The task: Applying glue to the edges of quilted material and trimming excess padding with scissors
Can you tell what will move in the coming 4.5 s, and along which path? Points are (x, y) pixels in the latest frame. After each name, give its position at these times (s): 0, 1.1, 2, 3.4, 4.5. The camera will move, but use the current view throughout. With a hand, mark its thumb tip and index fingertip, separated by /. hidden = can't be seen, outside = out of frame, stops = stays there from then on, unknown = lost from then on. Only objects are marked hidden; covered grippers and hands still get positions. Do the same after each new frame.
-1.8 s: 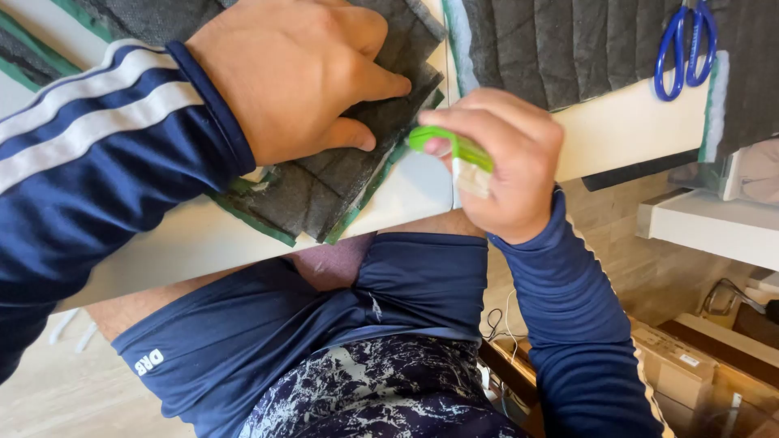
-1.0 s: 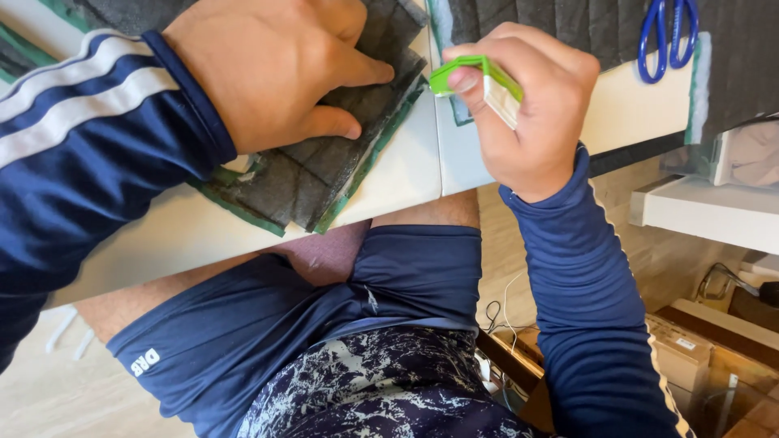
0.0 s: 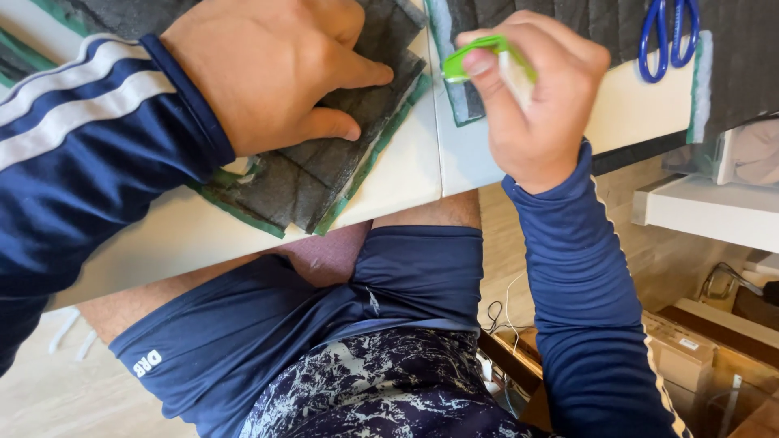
green glue tube: (484, 51) (472, 72) (466, 90) (589, 8) (589, 8)
yellow glue cap: hidden (366, 56) (373, 74) (542, 16) (542, 16)
gray quilted panel with green-edged slot: (158, 7) outside outside (223, 22) (223, 103)
left hand: (358, 134)/(382, 76) (356, 75)/outside (390, 93)/(378, 65) (303, 277)/(277, 173) (329, 245)/(364, 307)
right hand: (469, 58)/(459, 39) (456, 60)/(447, 32) (461, 82)/(437, 57) (377, 236)/(374, 178) (364, 213)/(357, 205)

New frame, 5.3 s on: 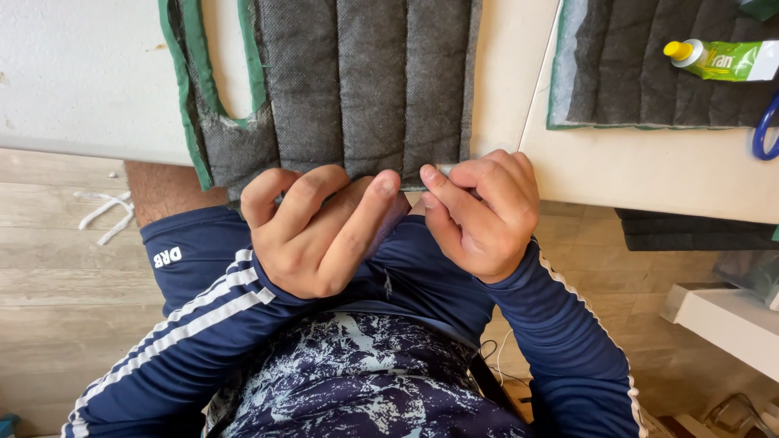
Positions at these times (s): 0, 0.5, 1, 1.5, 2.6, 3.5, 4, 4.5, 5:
gray quilted panel with green-edged slot: (341, 49) (341, 55) (340, 54) (349, 37) (344, 40) (342, 34) (336, 29) (334, 33) (339, 39)
left hand: (399, 195)/(391, 176) (387, 162)/(393, 140) (378, 162)/(397, 138) (399, 178)/(360, 125) (339, 145)/(344, 90) (329, 136)/(339, 76) (302, 164)/(299, 119) (304, 171)/(331, 133) (304, 161)/(300, 85)
right hand: (432, 187)/(423, 175) (429, 172)/(429, 175) (459, 192)/(458, 197) (418, 201)/(409, 188) (420, 194)/(415, 180) (378, 211)/(380, 193) (372, 204)/(377, 186) stops

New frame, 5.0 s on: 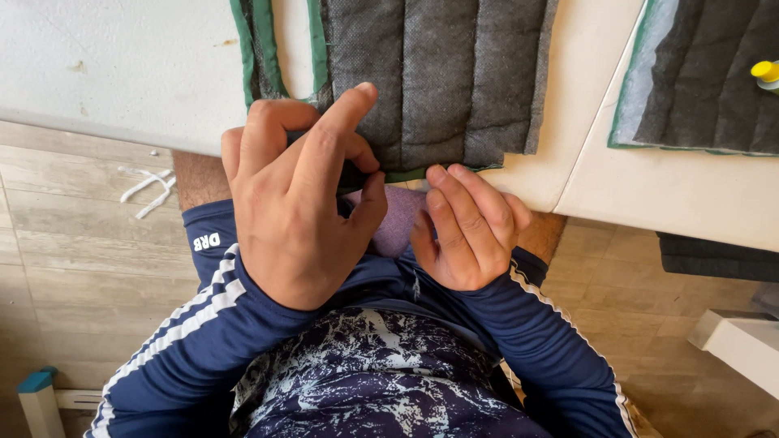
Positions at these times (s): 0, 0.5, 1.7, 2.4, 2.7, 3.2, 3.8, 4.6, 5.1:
gray quilted panel with green-edged slot: (408, 46) (409, 33) (400, 33) (407, 40) (403, 37) (382, 31) (376, 32) (393, 33) (392, 29)
left hand: (358, 168)/(367, 93) (372, 154)/(383, 68) (321, 148)/(336, 114) (328, 152)/(327, 131) (338, 162)/(305, 122) (286, 156)/(269, 133) (289, 161)/(280, 136) (341, 222)/(355, 190) (330, 213)/(349, 190)
right hand: (423, 212)/(428, 193) (417, 237)/(424, 213) (415, 207)/(413, 189) (416, 208)/(413, 191) (416, 208)/(415, 193) (367, 213)/(367, 185) (366, 213)/(366, 186) (362, 213)/(368, 186) (460, 222)/(474, 192)

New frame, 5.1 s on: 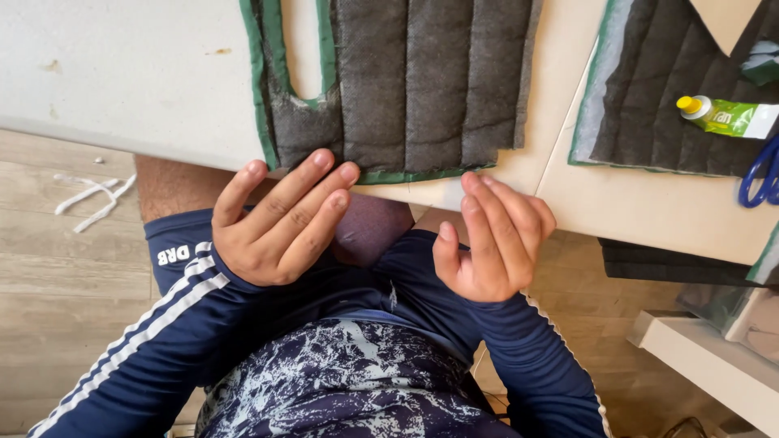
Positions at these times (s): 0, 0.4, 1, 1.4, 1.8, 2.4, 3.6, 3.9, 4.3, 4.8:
gray quilted panel with green-edged slot: (402, 46) (422, 48) (500, 6) (494, 32) stops
left hand: (326, 218)/(345, 196) (324, 214)/(340, 191) (299, 298)/(264, 219) (234, 294)/(204, 265) (289, 317)/(258, 277) (335, 294)/(312, 239) outside/(462, 374) outside/(479, 423) outside/(439, 368) outside/(474, 378)
right hand: (449, 227)/(462, 199) (459, 213)/(472, 180) (468, 238)/(512, 191) (460, 271)/(471, 262) (359, 274)/(368, 271) (378, 228)/(378, 225) outside/(478, 339) outside/(473, 356) outside/(476, 363) outside/(558, 328)

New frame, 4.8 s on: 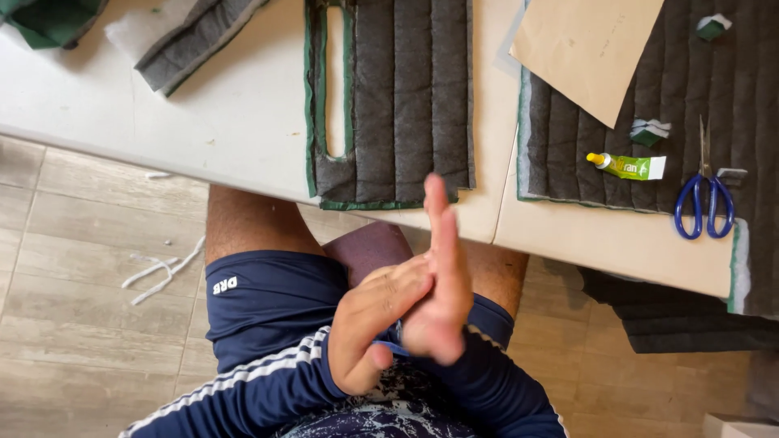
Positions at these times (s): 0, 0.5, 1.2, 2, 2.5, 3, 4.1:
left hand: (378, 360)/(429, 283) (385, 374)/(410, 295) (380, 365)/(398, 298) (384, 370)/(394, 304) (384, 378)/(402, 316) (369, 406)/(410, 340) (381, 391)/(412, 330)
right hand: (458, 358)/(453, 217) (435, 285)/(439, 268) (410, 270)/(412, 281) (418, 276)/(418, 286) (427, 286)/(428, 293) (421, 320)/(425, 320) (434, 310)/(429, 308)

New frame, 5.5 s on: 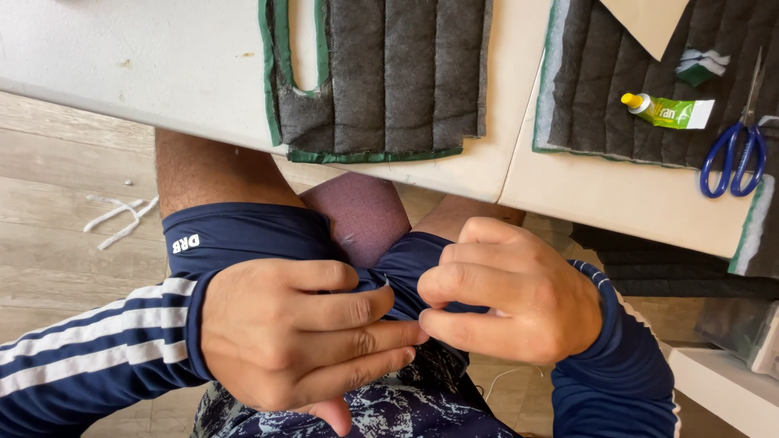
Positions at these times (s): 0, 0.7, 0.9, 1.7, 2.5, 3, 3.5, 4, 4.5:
gray quilted panel with green-edged slot: (385, 36) (385, 36) (385, 36) (385, 36) (385, 36) (385, 36) (385, 36) outside (386, 24)
left hand: outside/(411, 346) (353, 358)/(394, 330) (350, 304)/(360, 288) (330, 250)/(344, 245) (389, 255)/(393, 203) (397, 269)/(409, 247) (386, 247)/(400, 248) (449, 52)/outside (303, 72)/(413, 84)
right hand: (428, 323)/(439, 323) (460, 310)/(464, 325) (473, 304)/(476, 302) (395, 302)/(387, 285) (383, 263)/(385, 254) (447, 244)/(440, 241) (435, 266)/(425, 247) (606, 163)/(607, 149) (607, 167)/(590, 161)

